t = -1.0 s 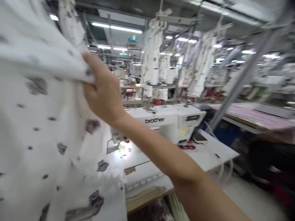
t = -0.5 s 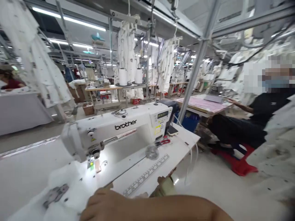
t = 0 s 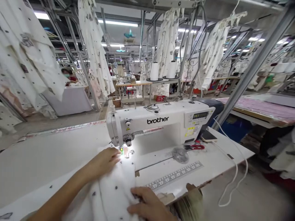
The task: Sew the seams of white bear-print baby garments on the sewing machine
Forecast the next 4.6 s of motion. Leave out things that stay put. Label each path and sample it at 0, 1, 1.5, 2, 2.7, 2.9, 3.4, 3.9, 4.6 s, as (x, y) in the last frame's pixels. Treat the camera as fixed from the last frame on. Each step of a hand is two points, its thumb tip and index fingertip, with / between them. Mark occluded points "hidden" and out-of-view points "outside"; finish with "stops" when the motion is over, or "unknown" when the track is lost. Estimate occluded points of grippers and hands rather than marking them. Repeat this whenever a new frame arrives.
white bear-print baby garment: (108, 193) (101, 188) (98, 185) (100, 182) (77, 175) (76, 176) (80, 172) (102, 184) (76, 176)

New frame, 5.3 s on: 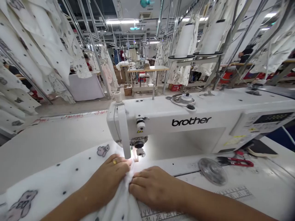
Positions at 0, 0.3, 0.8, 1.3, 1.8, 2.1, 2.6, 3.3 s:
white bear-print baby garment: (65, 178) (69, 172) (68, 176) (66, 176) (70, 172) (69, 172) (72, 171) (75, 171)
left hand: (120, 172)/(131, 174) (124, 185)/(133, 167) (112, 165)/(118, 165) (111, 171)/(123, 165) (112, 182)/(128, 174) (115, 177)/(131, 173) (117, 170)/(130, 164) (120, 176)/(133, 166)
right hand: (134, 190)/(137, 193) (132, 205)/(137, 204) (137, 215)/(140, 210) (131, 174)/(127, 177) (143, 192)/(139, 193) (140, 191)/(141, 190) (137, 184)/(139, 184) (138, 181)/(134, 180)

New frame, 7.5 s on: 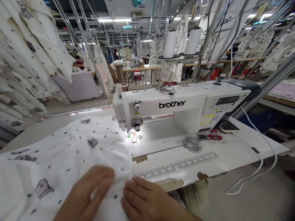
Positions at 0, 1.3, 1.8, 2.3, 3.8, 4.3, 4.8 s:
white bear-print baby garment: (69, 163) (86, 140) (86, 144) (83, 145) (79, 143) (82, 143) (83, 144)
left hand: (111, 166)/(115, 161) (116, 145)/(131, 141) (122, 146)/(125, 145) (116, 149)/(128, 143) (116, 143)/(129, 138) (119, 142)/(120, 144) (123, 145)/(128, 139)
right hand: (126, 203)/(125, 200) (137, 180)/(150, 177) (139, 182)/(134, 178) (137, 179)/(134, 178) (133, 154)/(136, 159) (133, 150)/(131, 153) (134, 144)/(130, 145)

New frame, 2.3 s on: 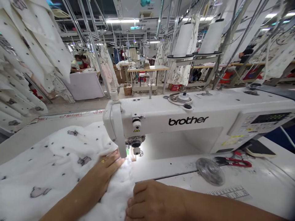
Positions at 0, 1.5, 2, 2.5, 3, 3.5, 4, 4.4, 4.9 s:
white bear-print baby garment: (65, 166) (60, 162) (64, 162) (64, 164) (59, 167) (66, 165) (69, 166) stops
left hand: (109, 168)/(125, 161) (110, 159)/(126, 153) (113, 159)/(114, 161) (117, 165)/(124, 158) (113, 166)/(118, 171) (121, 156)/(120, 162) (121, 169)/(124, 162) (119, 171)/(129, 169) (117, 166)/(125, 162)
right hand: outside (129, 180)/(132, 187) (129, 175)/(126, 177) (132, 165)/(126, 166) (127, 170)/(128, 165) (129, 166)/(130, 168) (136, 172)/(135, 174) (137, 174)/(138, 175) (135, 175)/(134, 176)

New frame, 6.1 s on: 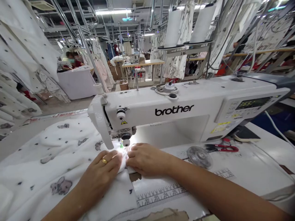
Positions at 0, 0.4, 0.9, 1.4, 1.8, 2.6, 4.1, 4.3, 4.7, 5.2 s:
white bear-print baby garment: (62, 163) (57, 167) (53, 161) (57, 156) (58, 159) (46, 164) (50, 158) (49, 158) (51, 158) (53, 159)
left hand: (113, 166)/(124, 162) (111, 166)/(123, 161) (112, 156)/(122, 153) (111, 156)/(121, 155) (109, 159)/(121, 156) (113, 160)/(107, 172) (111, 163)/(122, 161) (113, 167)/(118, 170) (116, 167)/(122, 168) (111, 162)/(117, 166)
right hand: (131, 165)/(134, 167) (128, 164)/(126, 161) (126, 158)/(127, 156) (127, 162)/(124, 160) (128, 168)/(129, 168) (123, 182)/(127, 172) (125, 177)/(128, 171) (125, 179)/(131, 173) (126, 180)/(130, 174) (124, 178)/(124, 171)

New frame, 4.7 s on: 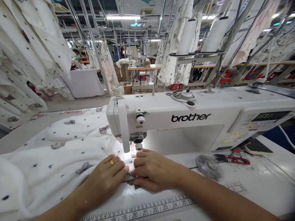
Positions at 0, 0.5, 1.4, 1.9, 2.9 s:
left hand: (124, 170)/(129, 172) (119, 165)/(124, 170) (123, 170)/(132, 173) (121, 170)/(131, 171) (118, 163)/(131, 159)
right hand: (134, 186)/(138, 179) (132, 183)/(131, 176) (135, 186)/(137, 181) (135, 168)/(129, 162) (133, 170)/(128, 161)

